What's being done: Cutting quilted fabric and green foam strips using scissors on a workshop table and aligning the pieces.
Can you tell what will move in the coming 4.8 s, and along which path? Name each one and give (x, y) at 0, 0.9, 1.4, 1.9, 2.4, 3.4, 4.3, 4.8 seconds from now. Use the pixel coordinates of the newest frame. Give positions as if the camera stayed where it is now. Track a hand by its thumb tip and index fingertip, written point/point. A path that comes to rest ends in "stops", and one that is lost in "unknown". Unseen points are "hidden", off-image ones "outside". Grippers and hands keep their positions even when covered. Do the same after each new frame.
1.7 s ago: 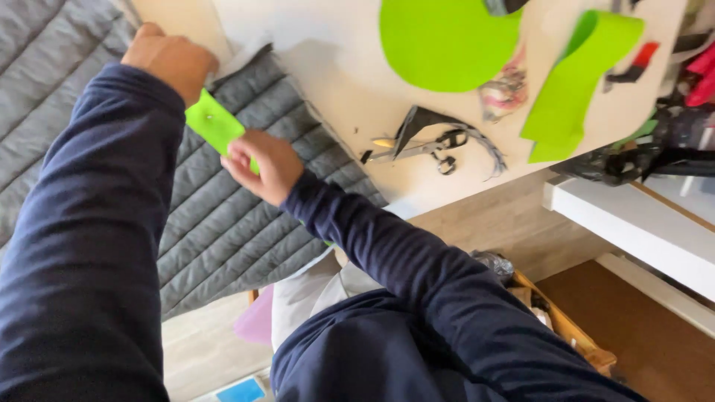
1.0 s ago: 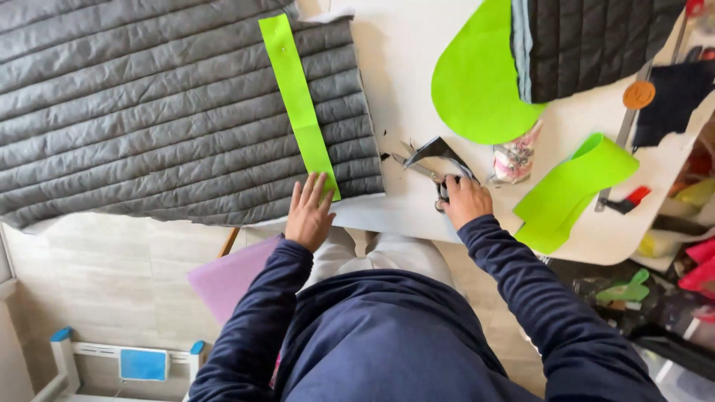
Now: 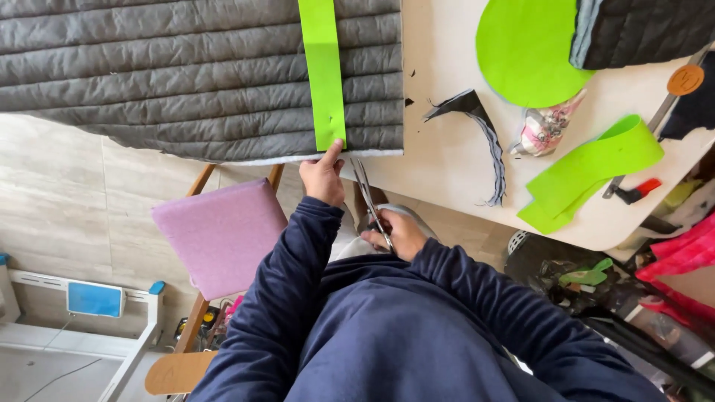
metal scissors with black handles: (371, 208) (351, 170) (348, 173) (349, 174) (350, 170) (347, 152) (343, 122) (342, 99)
straight green foam strip: (324, 69) (325, 80) (324, 82) (325, 85) (324, 85) (325, 84) (324, 75) (318, 69)
large gray quilted fabric sheet: (190, 73) (203, 80) (200, 86) (204, 84) (205, 86) (206, 85) (199, 77) (192, 71)
left hand: (344, 140)/(329, 141) (345, 152)/(334, 156) (336, 144)/(332, 152) (346, 152)/(337, 157) (347, 154)/(338, 158) (339, 142)/(329, 146) (340, 145)/(330, 147) (338, 132)/(327, 135)
right hand: (359, 238)/(368, 226) (339, 196)/(344, 191) (338, 197)/(344, 191) (337, 198)/(344, 191) (338, 196)/(347, 192) (337, 178)/(345, 182) (333, 155)/(342, 161) (322, 133)/(340, 133)

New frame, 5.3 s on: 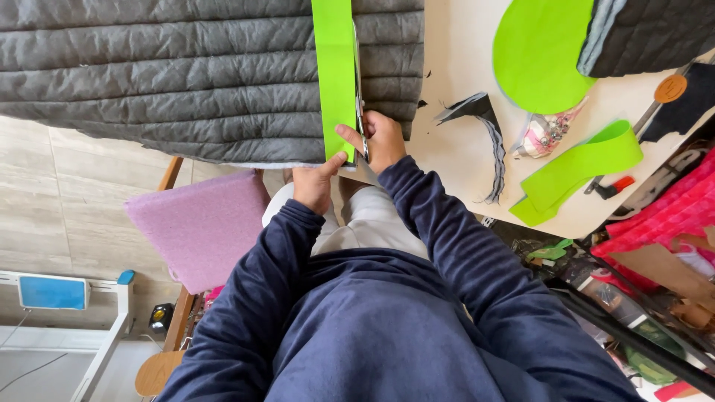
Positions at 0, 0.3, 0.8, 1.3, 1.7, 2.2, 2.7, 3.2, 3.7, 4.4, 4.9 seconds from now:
metal scissors with black handles: (360, 98) (361, 101) (360, 73) (360, 68) (359, 46) (359, 10) outside outside outside outside outside
straight green foam strip: (336, 76) (337, 74) (337, 70) (335, 68) (336, 66) (337, 53) (336, 39) (335, 36) (341, 42) (350, 39) (350, 39)
large gray quilted fabric sheet: (195, 74) (195, 71) (194, 68) (191, 65) (188, 64) (177, 46) (158, 29) (152, 23) (162, 27) (158, 8) (158, 8)
left hand: (351, 149)/(337, 142) (350, 153)/(335, 144) (353, 152)/(338, 143) (350, 150)/(333, 138) (351, 152)/(335, 140) (346, 157)/(332, 140) (350, 157)/(335, 144) (349, 154)/(334, 144) (346, 151)/(336, 153) (309, 59)/outside (312, 68)/(305, 6)
right hand: (337, 129)/(357, 135) (342, 131)/(358, 141) (340, 103)/(357, 116) (342, 101)/(356, 113) (340, 71)/(360, 88) (336, 35)/(358, 56) (328, 14)/(360, 36) outside/(358, 18) outside/(348, 1) outside outside

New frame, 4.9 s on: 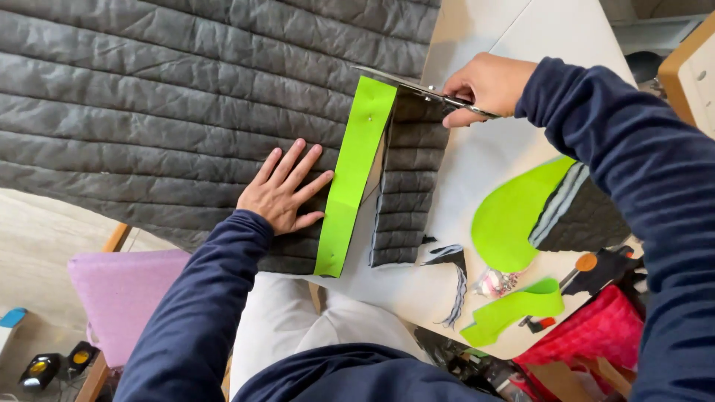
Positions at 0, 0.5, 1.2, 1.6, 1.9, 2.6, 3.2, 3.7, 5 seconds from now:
metal scissors with black handles: (430, 95) (426, 100) (405, 90) (408, 86) (452, 98) (342, 331) (321, 304) (329, 286) (330, 275)
large gray quilted fabric sheet: (195, 117) (195, 117) (195, 117) (195, 117) (195, 117) (195, 117) (166, 174) (165, 196) (167, 221)
left hand: (325, 218)/(333, 173) (323, 217)/(332, 172) (324, 217)/(334, 173) (325, 215)/(334, 171) (328, 214)/(335, 168) (318, 250)/(317, 228) (308, 293)/(307, 289) (308, 311)/(307, 306) (313, 285)/(325, 271)
right hand: (448, 127)/(458, 115) (447, 126)/(468, 117) (429, 117)/(448, 105) (435, 110)/(449, 99) (468, 137)/(476, 123) (329, 358)/(335, 351) (311, 328)/(320, 327) (311, 308)/(322, 310) (311, 290)/(321, 297)

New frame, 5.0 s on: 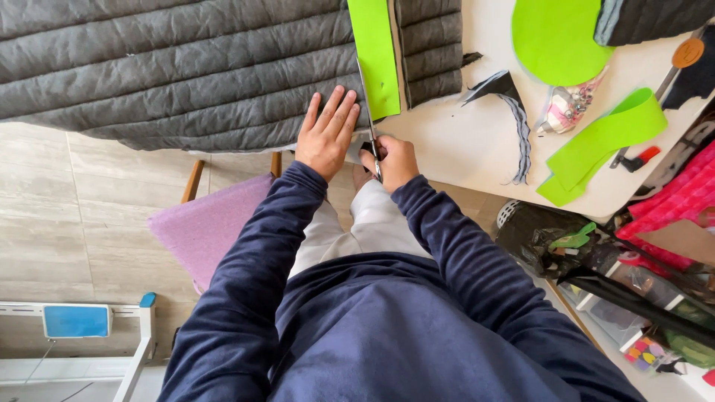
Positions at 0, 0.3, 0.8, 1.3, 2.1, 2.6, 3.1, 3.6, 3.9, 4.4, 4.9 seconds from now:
metal scissors with black handles: (372, 132) (372, 132) (369, 109) (367, 94) (364, 72) (359, 39) (356, 6) outside outside outside outside
large gray quilted fabric sheet: (190, 69) (190, 69) (190, 69) (181, 71) (185, 65) (176, 53) (171, 44) (166, 39) (165, 38) (151, 22) (155, 15)
left hand: (353, 124)/(359, 105) (354, 124)/(360, 106) (351, 123)/(357, 106) (346, 120)/(351, 109) (340, 126)/(343, 117) (331, 120)/(337, 119) (328, 122)/(336, 120) (325, 125)/(333, 122) (324, 122)/(330, 121) (324, 123)/(329, 121) (323, 126)/(326, 114)
right hand: (358, 152)/(370, 158) (362, 157)/(370, 161) (362, 136)/(369, 140) (366, 119)/(372, 119) (357, 94)/(370, 98) (353, 59)/(364, 70) (348, 28)/(360, 39) (347, 6)/(356, 18) outside/(358, 4) outside outside/(370, 2)

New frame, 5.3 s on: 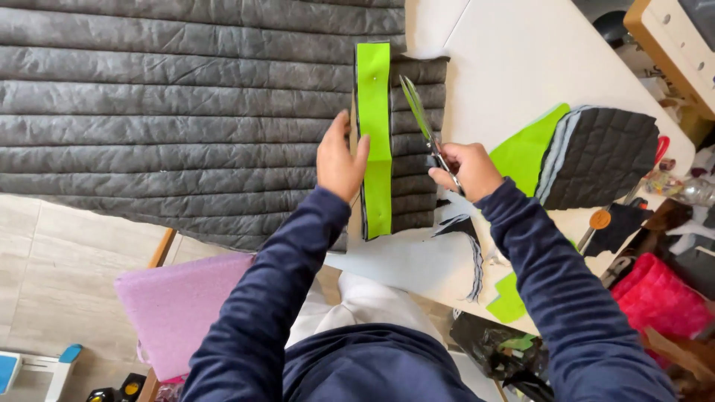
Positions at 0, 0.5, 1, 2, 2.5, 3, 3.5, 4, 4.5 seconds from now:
metal scissors with black handles: (431, 140) (436, 84) (401, 57) (495, 128) (446, 295) (479, 292) (462, 258) (484, 282) (484, 282)
straight green foam strip: (374, 140) (365, 144) (352, 125) (363, 132) (373, 141) (436, 216) (411, 282) (460, 328) (460, 315)
narrow dark quilted fabric strip: (370, 143) (353, 160) (371, 143) (368, 160) (357, 161) (427, 200) (408, 253) (460, 294) (439, 282)
left hand: (363, 138)/(344, 115) (362, 65)/(354, 67) (363, 85)/(356, 88) (364, 80)/(354, 85) (355, 73)/(346, 66) (402, 190)/(393, 179) (377, 270)/(330, 260) (436, 315)/(398, 295) (428, 304)/(402, 290)
right hand: (430, 175)/(438, 173) (452, 112)/(454, 100) (424, 68)/(433, 60) (492, 156)/(496, 152) (444, 321)/(453, 312) (473, 317)/(485, 303) (459, 282)/(473, 274) (471, 343)/(477, 342) (453, 317)/(451, 320)

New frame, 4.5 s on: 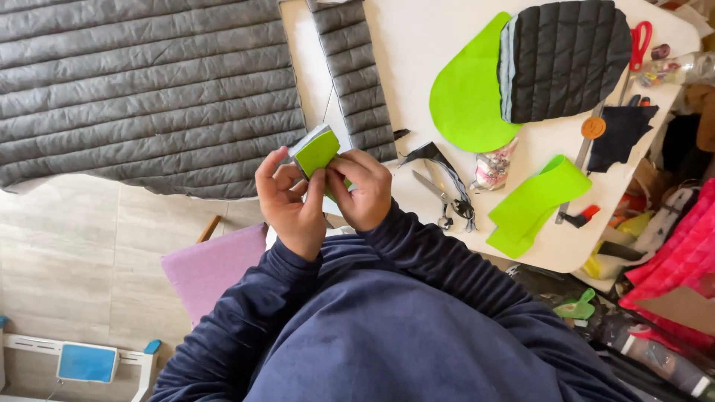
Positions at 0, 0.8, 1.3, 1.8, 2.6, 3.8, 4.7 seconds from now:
straight green foam strip: (318, 154) (250, 133) (301, 133) (309, 142) (316, 130) (357, 218) (357, 218)
narrow dark quilted fabric strip: (309, 140) (267, 119) (295, 143) (296, 138) (306, 133) (322, 201) (306, 212)
left hand: (320, 170)/(281, 150) (228, 135)/(188, 132) (330, 187)/(323, 178) (320, 197)/(314, 199) (307, 173)/(291, 153) (340, 200)/(339, 179) (320, 194)/(316, 194)
right hand: (325, 165)/(325, 169) (325, 166)/(322, 123) (299, 143)/(309, 144) (313, 183)/(316, 182) (320, 192)/(309, 164) (352, 187)/(364, 169) (446, 229)/(463, 208)

